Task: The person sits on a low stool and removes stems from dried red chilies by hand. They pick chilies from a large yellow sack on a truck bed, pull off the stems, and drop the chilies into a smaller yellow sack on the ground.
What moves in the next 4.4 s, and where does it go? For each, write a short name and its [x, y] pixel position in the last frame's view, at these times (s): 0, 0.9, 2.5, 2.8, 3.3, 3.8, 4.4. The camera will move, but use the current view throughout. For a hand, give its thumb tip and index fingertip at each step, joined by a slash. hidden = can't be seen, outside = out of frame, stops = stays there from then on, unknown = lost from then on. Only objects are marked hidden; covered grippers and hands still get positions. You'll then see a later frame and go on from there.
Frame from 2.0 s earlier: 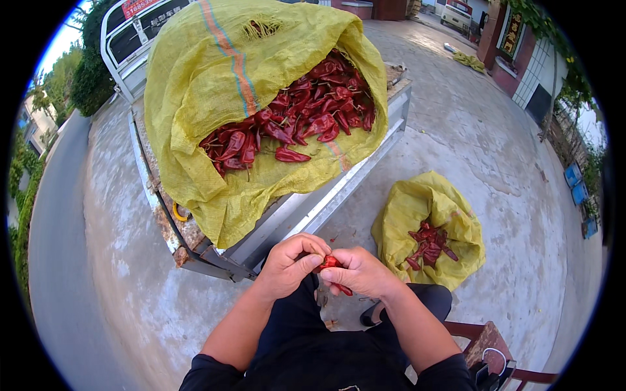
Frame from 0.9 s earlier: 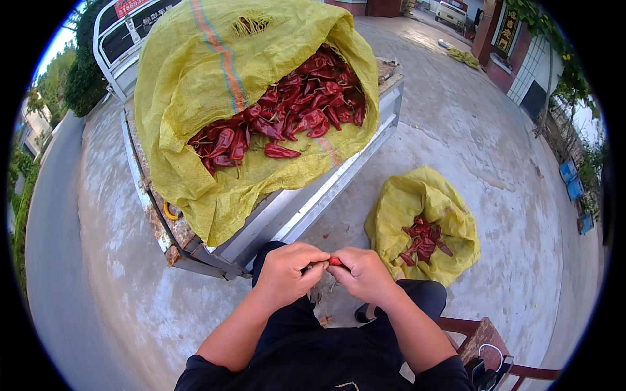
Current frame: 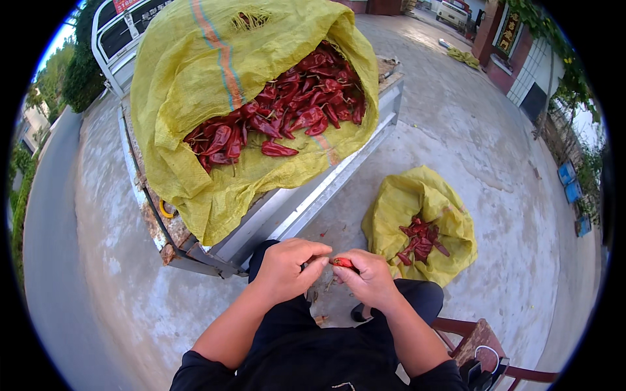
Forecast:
bright red dried chili: [342, 263] [331, 273] [342, 286] [362, 277] [356, 275] [366, 269] [362, 269]
dark red dried chili: [278, 150] [284, 151] [333, 285] [350, 276] [344, 268] stops
left hand: [321, 261]/[323, 253] [265, 162]/[273, 149] [323, 292]/[307, 294] [315, 270]/[321, 281] [335, 279]/[337, 263] [330, 274]/[331, 267] [327, 273]/[329, 263]
right hand: [333, 273]/[332, 265] [325, 281]/[318, 276] [325, 298]/[328, 287] [340, 289]/[337, 291] [337, 280]/[336, 257] [346, 272]/[344, 268] [339, 276]/[344, 270]

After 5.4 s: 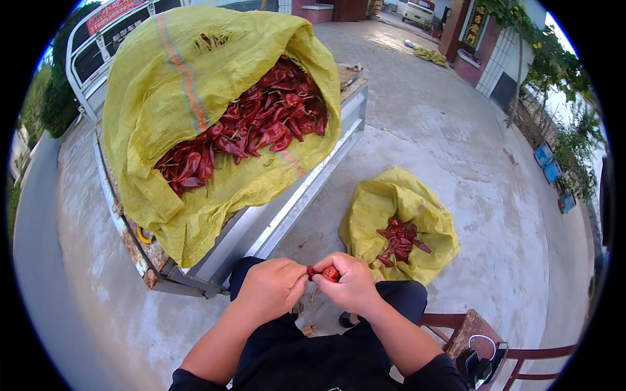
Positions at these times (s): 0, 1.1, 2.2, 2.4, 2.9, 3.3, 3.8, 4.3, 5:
bright red dried chili: [332, 275] [336, 272] [333, 287] [329, 287] [357, 275] [411, 220] hidden hidden hidden
dark red dried chili: [312, 273] [313, 277] [314, 295] [313, 296] [339, 275] [407, 225] hidden hidden hidden
dried red chili: hidden hidden hidden hidden hidden [192, 159] [216, 200] [292, 263] [330, 272]
left hand: [301, 279]/[300, 275] [301, 283]/[302, 277] [301, 298]/[300, 294] [299, 295]/[296, 294] [287, 273]/[294, 265] [205, 187]/[210, 174] [209, 208]/[210, 197] [277, 262]/[281, 256] [197, 191]/[190, 176]
right hand: [313, 279]/[316, 271] [315, 279]/[316, 274] [315, 291]/[316, 289] [312, 290]/[313, 289] [343, 277]/[344, 267] [402, 230]/[411, 213] [317, 252]/[322, 225] [281, 276]/[282, 272] [318, 278]/[313, 270]

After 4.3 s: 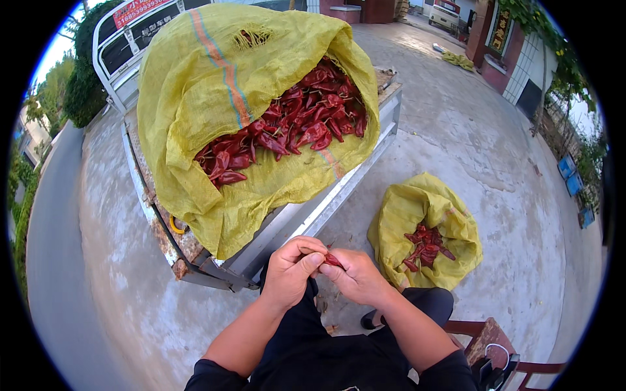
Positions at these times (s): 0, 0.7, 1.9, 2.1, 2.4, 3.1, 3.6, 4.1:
dried red chili: [331, 260] [365, 271] [347, 239] [332, 258] [334, 264] [334, 271] [349, 272] [353, 275]
small bunch of dried red chilies: hidden [222, 164] [308, 243] [310, 257] [316, 259] [323, 267] [332, 267] [338, 265]
left hand: [317, 258]/[320, 252] [237, 184]/[230, 169] [286, 253]/[279, 241] [289, 258]/[284, 240] [299, 267]/[300, 258] [307, 273]/[309, 269] [311, 258]/[313, 261] [329, 274]/[330, 259]
right hand: [319, 271]/[320, 268] [353, 277]/[349, 268] [320, 242]/[322, 234] [313, 267]/[319, 255] [311, 275]/[315, 254] [314, 281]/[323, 272] [321, 278]/[326, 270] [333, 280]/[333, 260]

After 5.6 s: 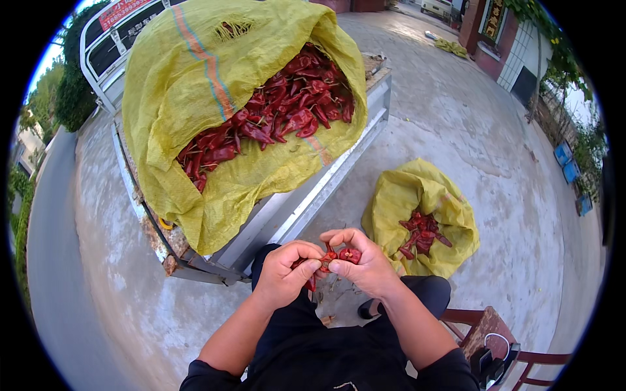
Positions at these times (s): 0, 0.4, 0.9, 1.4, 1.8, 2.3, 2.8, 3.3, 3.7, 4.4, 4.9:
dried red chili: [351, 256] [357, 256] [356, 262] [366, 254] [362, 256] [362, 255] [356, 263] [363, 253] [364, 252] [337, 269] [437, 203]
small bunch of dried red chilies: [323, 262] [335, 253] [327, 258] [333, 251] [341, 255] [336, 257] [331, 247] [335, 248] [336, 246] [323, 252] [427, 202]
left hand: [314, 262]/[317, 263] [323, 264]/[323, 257] [322, 260]/[321, 254] [328, 260]/[328, 251] [331, 263]/[329, 256] [326, 261]/[323, 253] [325, 257]/[325, 253] [320, 248]/[318, 248] [327, 254]/[326, 245] [333, 252]/[335, 238] [236, 151]/[241, 135]
right hand: [329, 261]/[329, 251] [332, 262]/[333, 257] [333, 262]/[336, 256] [342, 255]/[340, 251] [340, 257]/[335, 254] [341, 256]/[335, 255] [334, 258]/[334, 248] [337, 255]/[336, 247] [339, 250]/[338, 245] [324, 262]/[323, 248] [432, 217]/[450, 195]

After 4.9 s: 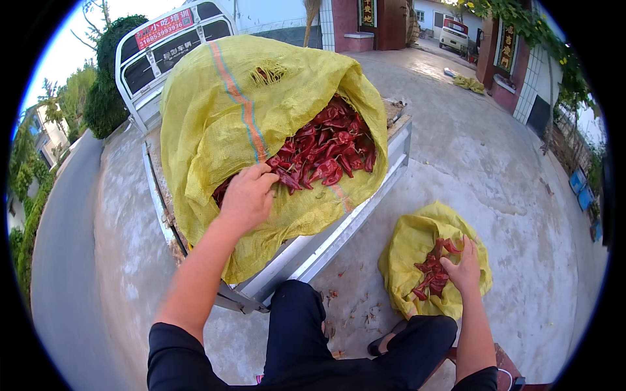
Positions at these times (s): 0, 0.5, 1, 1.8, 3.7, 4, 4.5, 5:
plump dried red chili: [256, 195] [256, 195] [275, 197] [316, 245] [365, 304] [360, 305] [324, 306] [344, 306]
dried red chili: hidden hidden hidden hidden [216, 221] [223, 226] [313, 297] [337, 302]
left hand: [270, 193]/[274, 179] [200, 136]/[207, 119] [270, 206]/[269, 187] [310, 254]/[302, 251] [227, 234]/[221, 224] [228, 231]/[223, 228] [300, 289]/[303, 291] [328, 303]/[329, 296]
right hand: [446, 260]/[463, 240] [419, 290]/[423, 284] [411, 291]/[413, 289] [351, 284]/[354, 265] [352, 308]/[354, 311] [345, 311]/[348, 312] [316, 309]/[322, 286] [324, 316]/[334, 305]

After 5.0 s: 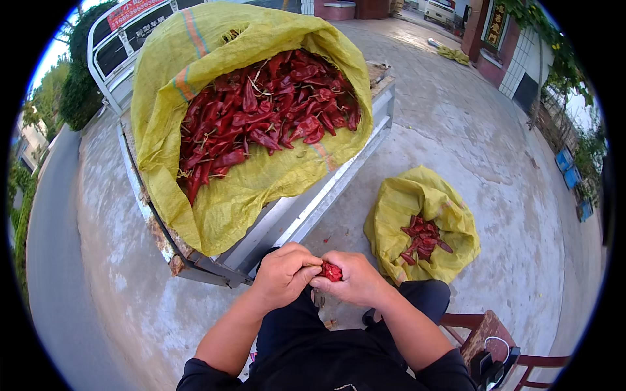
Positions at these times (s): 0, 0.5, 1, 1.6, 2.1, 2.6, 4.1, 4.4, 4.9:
plump dried red chili: [333, 273] [349, 279] [353, 276] [379, 270] [374, 267] [363, 268] [346, 268] [357, 280] [376, 265]
dried red chili: [325, 268] [334, 274] [337, 268] [368, 264] [363, 261] [352, 264] [338, 266] [346, 277] [366, 261]
long dried red chili: hidden hidden hidden hidden hidden [200, 175] [337, 280] [338, 286] [360, 273]
left hand: [315, 269]/[316, 262] [314, 261]/[318, 268] [314, 252]/[318, 261] [332, 258]/[327, 246] [215, 183]/[208, 168] [202, 181]/[196, 171] [331, 267]/[334, 258] [308, 248]/[317, 247] [224, 206]/[216, 195]
right hand: [311, 285]/[321, 272] [323, 284]/[324, 287] [327, 279]/[327, 284] [357, 269]/[357, 276] [355, 266]/[357, 275] [342, 270]/[344, 273] [325, 278]/[323, 276] [331, 284]/[324, 286] [353, 271]/[349, 270]

